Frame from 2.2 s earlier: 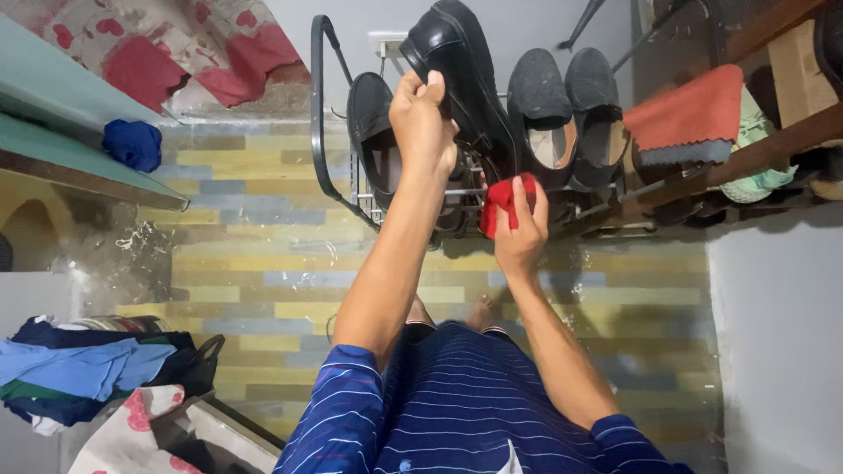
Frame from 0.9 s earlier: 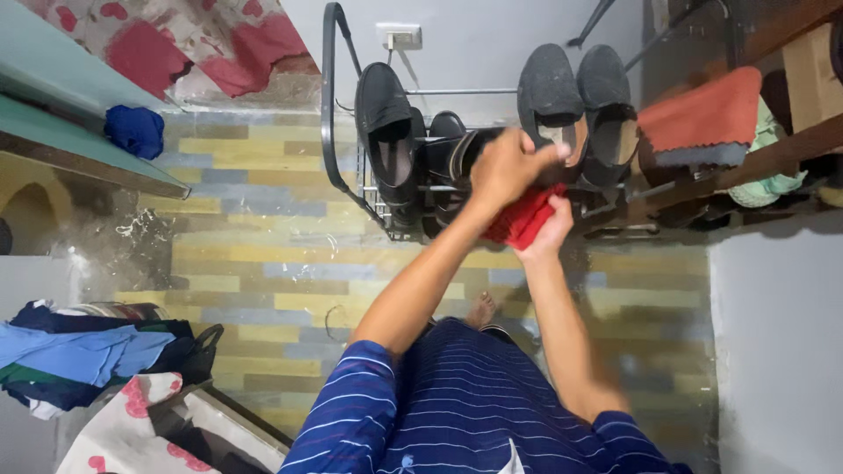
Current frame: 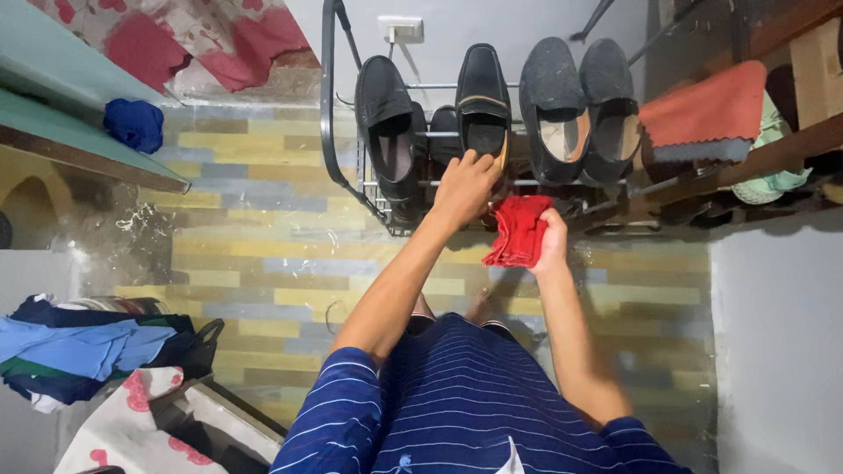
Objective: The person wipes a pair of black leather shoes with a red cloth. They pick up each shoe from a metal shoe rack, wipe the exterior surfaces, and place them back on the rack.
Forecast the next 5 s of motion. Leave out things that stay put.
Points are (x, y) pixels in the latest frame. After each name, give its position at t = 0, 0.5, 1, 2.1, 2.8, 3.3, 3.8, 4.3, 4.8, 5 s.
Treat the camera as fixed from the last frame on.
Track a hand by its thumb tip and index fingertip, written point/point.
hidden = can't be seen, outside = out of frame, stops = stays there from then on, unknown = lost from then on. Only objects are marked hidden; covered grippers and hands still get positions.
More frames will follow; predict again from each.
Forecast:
red cloth: (518, 230) (527, 224) (546, 222) (540, 239) (524, 236) (490, 259) (470, 272) (484, 274) (517, 184) (525, 132)
black leather loafer with tan strap: (483, 109) (501, 124) (501, 124) (501, 124) (501, 124) (501, 124) (501, 124) (501, 124) hidden hidden
black leather loafer with tan strap: hidden hidden hidden (424, 170) (419, 191) (424, 234) (435, 250) (451, 252) (483, 143) (490, 94)
left hand: (484, 193)/(493, 174) (462, 165)/(446, 140) (420, 179)/(412, 168) (426, 221)/(418, 199) (416, 243)/(413, 235) (426, 302)/(415, 296) (437, 327)/(426, 326) (446, 339)/(432, 327) (449, 189)/(417, 142) (455, 116)/(437, 78)
right hand: (541, 212)/(525, 200) (553, 205)/(539, 189) (575, 200)/(562, 187) (567, 210)/(544, 206) (548, 208)/(531, 205) (497, 229)/(479, 236) (473, 229)/(456, 244) (466, 242)/(459, 230) (515, 119)/(478, 116) (544, 63)/(496, 60)

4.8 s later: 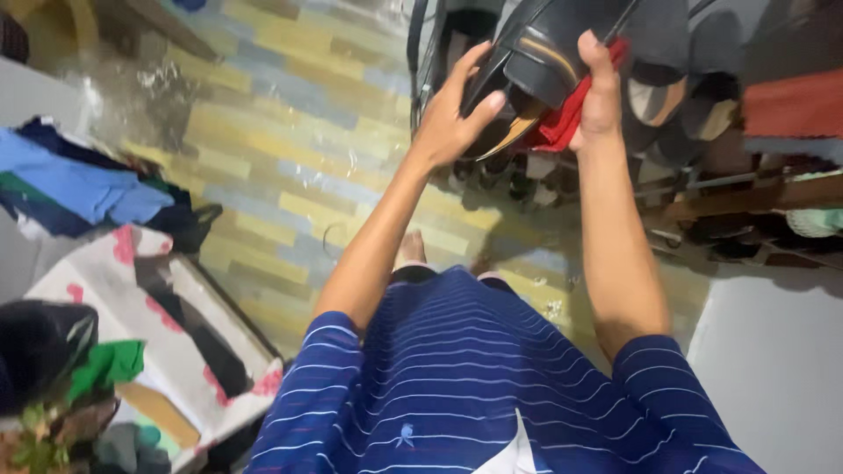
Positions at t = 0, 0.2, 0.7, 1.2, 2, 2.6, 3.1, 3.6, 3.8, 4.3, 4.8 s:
red cloth: (566, 116) (591, 65) outside outside (535, 6) (591, 1) outside outside outside outside (523, 22)
black leather loafer with tan strap: (547, 61) (569, 13) outside outside outside outside outside outside outside outside outside
left hand: (497, 101)/(479, 44) (526, 27)/outside outside outside outside outside outside outside outside outside outside
right hand: (591, 37)/(550, 32) outside outside (517, 25)/outside (510, 44)/outside outside outside outside (543, 24)/outside outside (510, 62)/(516, 7)

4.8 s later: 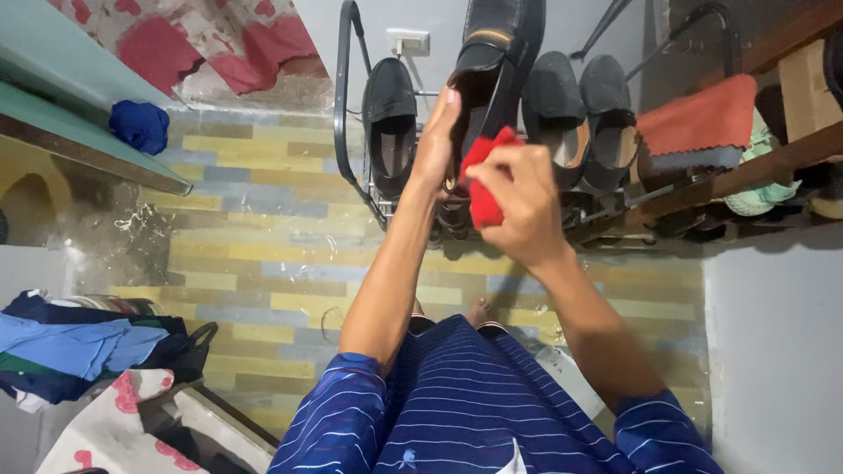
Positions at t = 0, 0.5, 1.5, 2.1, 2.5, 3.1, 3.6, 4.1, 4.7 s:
red cloth: (485, 176) (496, 159) (512, 131) (484, 170) (533, 90) (508, 145) (496, 183) (589, 58) (542, 97)
black leather loafer with tan strap: (495, 66) (501, 67) (495, 51) (482, 56) (500, 58) (491, 56) (489, 56) (523, 120) (493, 144)
left hand: (451, 88)/(474, 66) (460, 92)/(487, 77) (452, 84)/(464, 60) (446, 88)/(453, 70) (466, 94)/(468, 64) (453, 89)/(450, 59) (446, 95)/(453, 68) (490, 163)/(484, 120) (467, 96)/(461, 73)
right hand: (482, 207)/(476, 170) (493, 190)/(486, 156) (495, 152)/(530, 105) (489, 187)/(490, 148) (521, 110)/(546, 60) (509, 158)/(508, 121) (489, 203)/(495, 161) (579, 57)/(609, 28) (530, 82)/(541, 48)

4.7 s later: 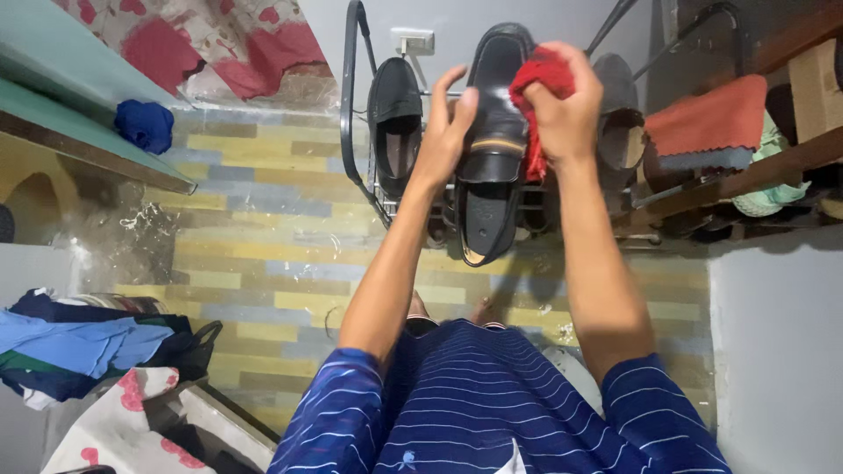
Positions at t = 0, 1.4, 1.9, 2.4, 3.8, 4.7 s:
red cloth: (541, 95) (521, 103) (487, 198) (549, 88) (553, 37) (534, 80)
black leather loafer with tan strap: (493, 142) (482, 167) (473, 136) (490, 179) (511, 119) (485, 111)
left hand: (466, 94)/(461, 71) (471, 94)/(483, 76) (442, 67)/(461, 43) (487, 110)/(494, 84) (463, 102)/(510, 110) (443, 83)/(483, 87)
right hand: (529, 80)/(541, 45) (523, 116)/(530, 58) (485, 199)/(496, 159) (526, 92)/(557, 45) (571, 76)/outside (536, 97)/(530, 65)

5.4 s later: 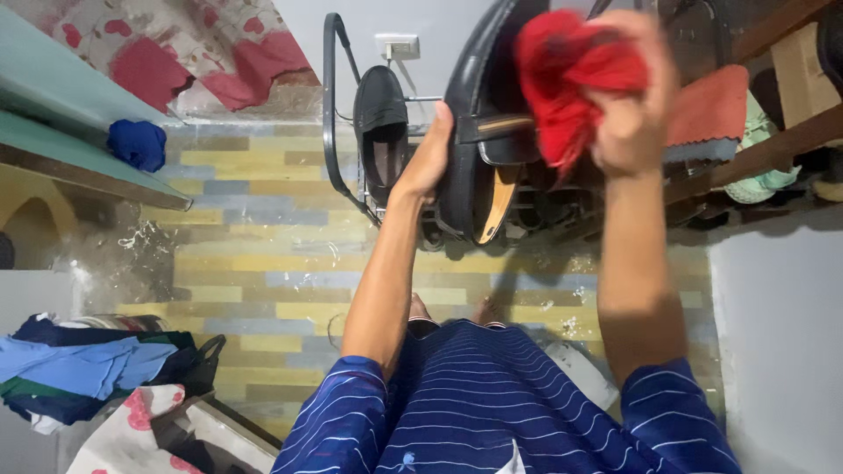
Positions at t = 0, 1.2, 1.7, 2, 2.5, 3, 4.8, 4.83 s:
red cloth: (572, 82) (533, 134) (529, 141) (573, 152) (533, 84) (532, 72) (602, 22) (588, 24)
black leather loafer with tan strap: (487, 124) (475, 100) (484, 99) (482, 102) (497, 180) (486, 151) (535, 132) (535, 132)
left hand: (442, 102)/(481, 102) (421, 80)/(490, 99) (437, 80)/(484, 79) (429, 79)/(478, 78) (459, 98)/(501, 93) (467, 95)/(492, 78) (522, 132)/(512, 75) (519, 129)/(510, 75)
right hand: (588, 90)/(589, 50) (516, 139)/(532, 103) (502, 161)/(502, 125) (604, 151)/(573, 107) (588, 39)/outside (517, 69)/(555, 40) (581, 12)/(587, 10) (574, 24)/(582, 12)

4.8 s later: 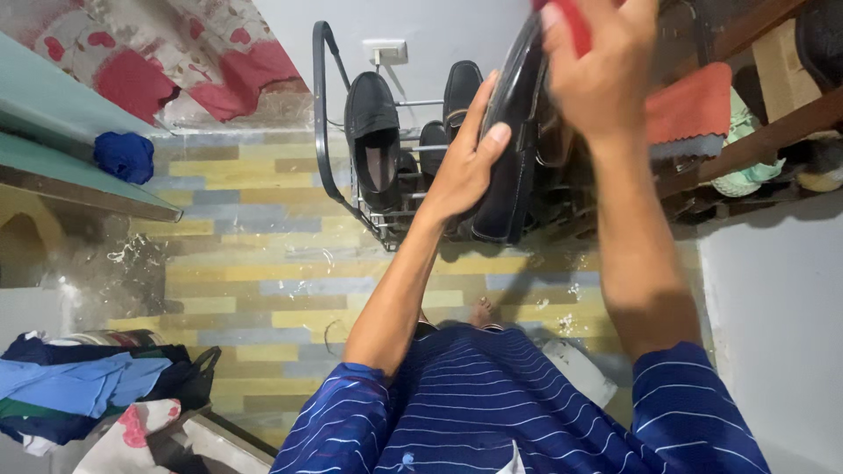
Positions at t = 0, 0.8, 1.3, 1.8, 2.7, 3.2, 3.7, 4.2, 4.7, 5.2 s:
red cloth: (566, 24) (549, 25) (562, 24) (537, 36) (506, 52) (486, 62) (479, 105) (479, 131) (502, 133) (477, 72)
black leather loafer with tan strap: (520, 132) (506, 138) (501, 109) (480, 93) (515, 96) (510, 28) (508, 66) (472, 78) (467, 73) (440, 34)
left hand: (504, 130)/(493, 76) (478, 129)/(482, 86) (444, 102)/(491, 108) (424, 88)/(480, 81) (471, 87)/(486, 55) (472, 83)/(499, 77) (439, 67)/(482, 59) (435, 44)/(474, 55) (412, 47)/(461, 49) (418, 54)/(452, 37)
right hand: (552, 24)/(560, 12) (549, 15)/outside outside (550, 37)/(545, 7) unknown

